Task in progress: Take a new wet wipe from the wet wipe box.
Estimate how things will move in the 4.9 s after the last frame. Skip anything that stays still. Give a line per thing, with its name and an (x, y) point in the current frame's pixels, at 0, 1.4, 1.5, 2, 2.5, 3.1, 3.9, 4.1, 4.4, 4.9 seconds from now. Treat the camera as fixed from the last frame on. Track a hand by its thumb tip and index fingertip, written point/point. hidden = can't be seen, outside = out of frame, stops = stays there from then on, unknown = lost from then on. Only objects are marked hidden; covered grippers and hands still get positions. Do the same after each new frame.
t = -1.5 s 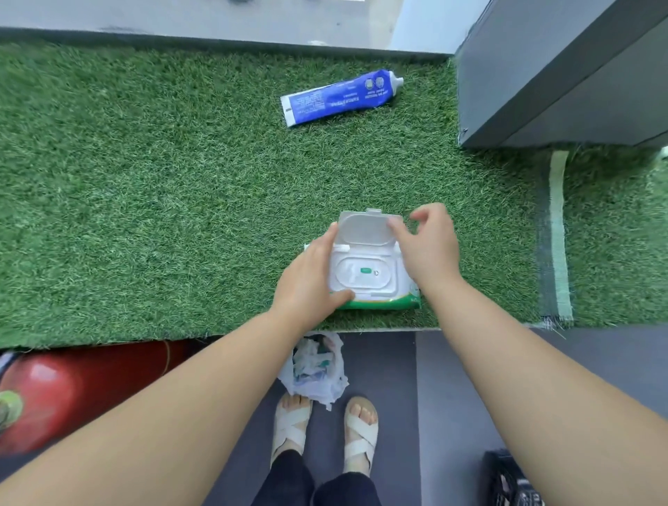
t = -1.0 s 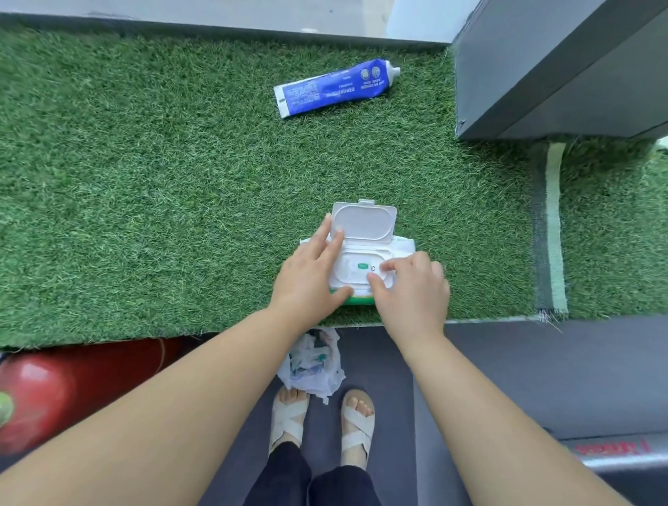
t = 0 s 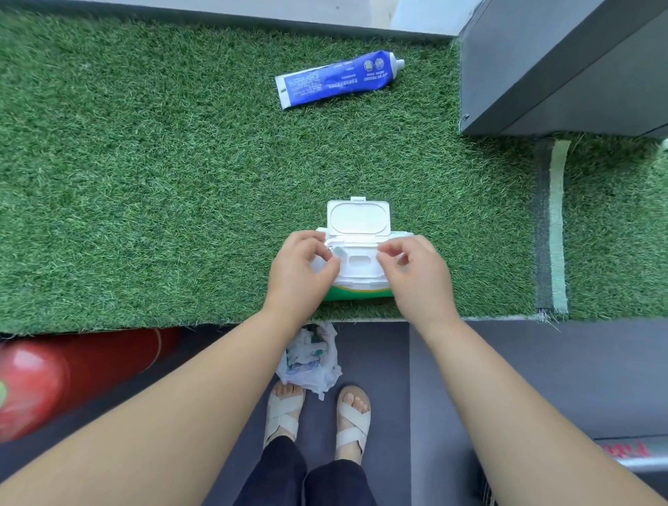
white wet wipe: hidden (391, 243) (398, 253) (377, 286) (440, 256) (419, 317) (425, 363) (410, 349) (587, 469) hidden
left hand: (334, 259)/(331, 267) (330, 258)/(325, 267) (333, 260)/(328, 269) (333, 260)/(327, 268) (330, 262)/(327, 271) (370, 301)/(363, 287) (342, 306)/(360, 260) (398, 294)/(387, 270) (640, 477)/(586, 474) unknown
right hand: (378, 253)/(374, 253) (415, 222)/(415, 225) (422, 228)/(419, 233) (376, 269)/(379, 269) (476, 221)/(467, 228) (402, 259)/(403, 220) (385, 310)/(376, 259) (395, 272)/(389, 270) (634, 384)/(632, 389) unknown

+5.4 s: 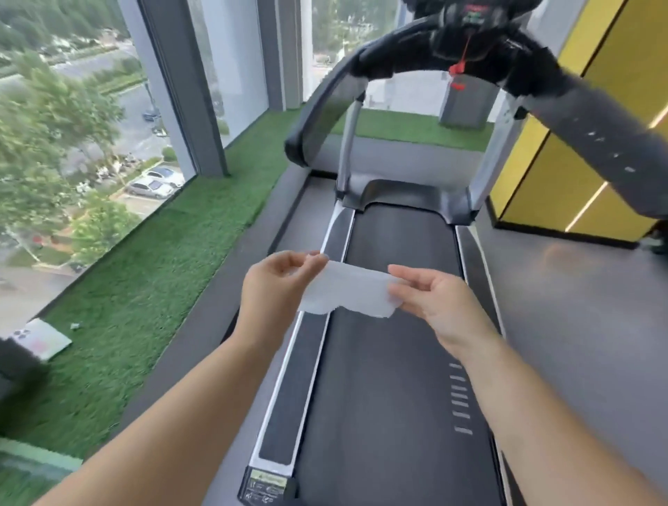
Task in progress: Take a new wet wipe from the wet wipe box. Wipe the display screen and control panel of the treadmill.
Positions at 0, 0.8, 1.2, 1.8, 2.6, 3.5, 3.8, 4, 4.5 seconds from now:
white wet wipe: (350, 289) (517, 63) (492, 8) outside outside outside (513, 3) (507, 2) (500, 2)
left hand: (325, 255)/(319, 273) (518, 40)/(511, 51) outside outside outside (462, 0)/outside stops
right hand: (387, 287)/(385, 269) (510, 28)/(514, 31) outside/(487, 5) outside outside (499, 9)/outside (502, 11)/outside (491, 11)/outside (486, 17)/outside

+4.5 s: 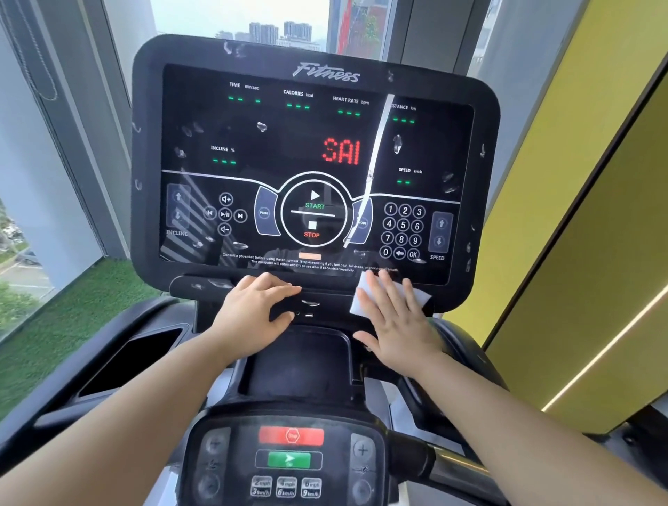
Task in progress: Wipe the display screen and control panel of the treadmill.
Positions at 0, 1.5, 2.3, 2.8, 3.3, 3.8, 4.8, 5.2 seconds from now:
white wet wipe: (384, 296) (364, 305) (352, 302) (352, 304) (357, 304) (356, 306) (297, 300) (299, 297)
left hand: (292, 313)/(297, 289) (290, 310)/(298, 289) (246, 307)/(254, 293) (246, 313)/(254, 295) (242, 309)/(255, 293) (240, 309)/(253, 295) (186, 302)/(206, 278) (189, 296)/(206, 273)
right hand: (358, 326)/(365, 280) (344, 333)/(341, 291) (327, 331)/(327, 287) (326, 331)/(327, 290) (335, 335)/(328, 292) (339, 338)/(328, 297) (284, 332)/(272, 290) (287, 332)/(265, 290)

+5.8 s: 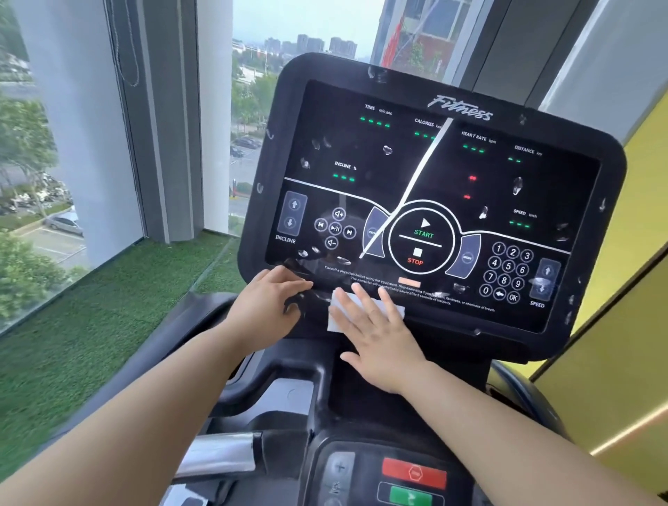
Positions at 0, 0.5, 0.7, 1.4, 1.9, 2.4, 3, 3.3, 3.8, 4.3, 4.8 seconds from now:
white wet wipe: (362, 314) (366, 316) (331, 307) (334, 308) (311, 299) (302, 294) (267, 274) (256, 255) (264, 233) (268, 200) (271, 203)
left hand: (293, 303)/(308, 284) (290, 303)/(308, 285) (286, 300)/(301, 280) (261, 285)/(277, 268) (252, 289)/(260, 263) (242, 280)/(252, 252) (213, 262)/(229, 241) (211, 255)/(227, 240) (223, 244)/(239, 235) (228, 233)/(240, 224) (230, 221)/(239, 211)
right hand: (342, 348)/(336, 299) (344, 350)/(337, 303) (309, 344)/(306, 293) (318, 343)/(309, 297) (291, 337)/(277, 294) (275, 329)/(261, 286) (241, 308)/(234, 264) (224, 289)/(219, 238) (242, 272)/(245, 234) (241, 244)/(240, 194) (246, 250)/(243, 199)

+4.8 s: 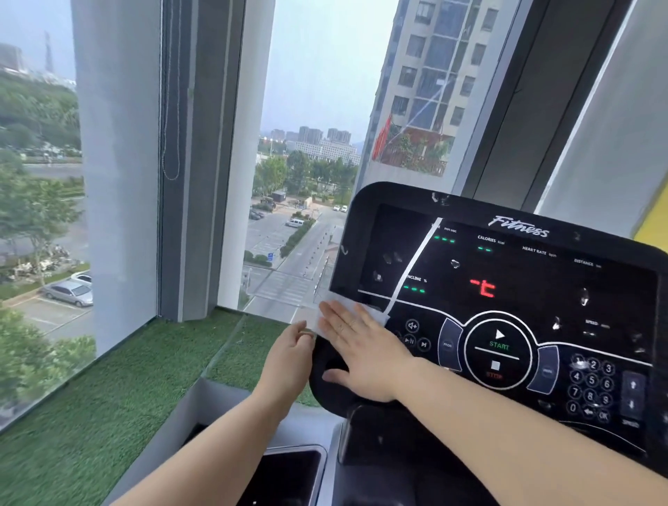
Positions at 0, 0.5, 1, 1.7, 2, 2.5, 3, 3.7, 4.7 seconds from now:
white wet wipe: (347, 316) (345, 309) (353, 283) (361, 263) (367, 246) (365, 238) (370, 207) (381, 200) (417, 203)
left hand: (305, 335)/(308, 320) (308, 335)/(328, 327) (311, 335)/(332, 328) (329, 310)/(335, 295) (328, 294)/(334, 287) (337, 282)/(337, 271) (341, 279)/(347, 262) (343, 261)/(346, 235) (375, 255)/(367, 212)
right hand: (322, 366)/(318, 312) (329, 352)/(318, 306) (331, 329)/(325, 281) (328, 308)/(336, 258) (329, 287)/(333, 242) (338, 278)/(336, 234) (341, 240)/(343, 200) (338, 217)/(359, 179) (379, 219)/(397, 182)

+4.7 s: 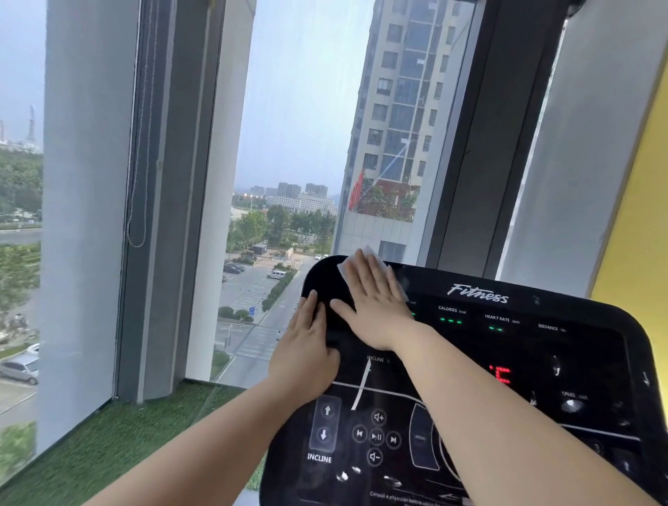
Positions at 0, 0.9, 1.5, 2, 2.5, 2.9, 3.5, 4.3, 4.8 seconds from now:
white wet wipe: (372, 276) (394, 279) (434, 279) (474, 287) (510, 295) (545, 304) (542, 304) (593, 314) (622, 325)
left hand: (330, 337)/(320, 289) (336, 329)/(322, 286) (371, 310)/(362, 263) (407, 315)/(395, 271) (450, 323)/(450, 276) (455, 325)/(455, 277) (468, 328)/(459, 281) (525, 340)/(527, 295) (537, 339)/(531, 292)
right hand: (333, 297)/(350, 255) (348, 290)/(373, 252) (390, 290)/(411, 255) (424, 292)/(455, 262) (459, 294)/(492, 267) (492, 299)/(522, 274) (493, 310)/(518, 278) (547, 314)/(572, 285) (571, 319)/(598, 295)

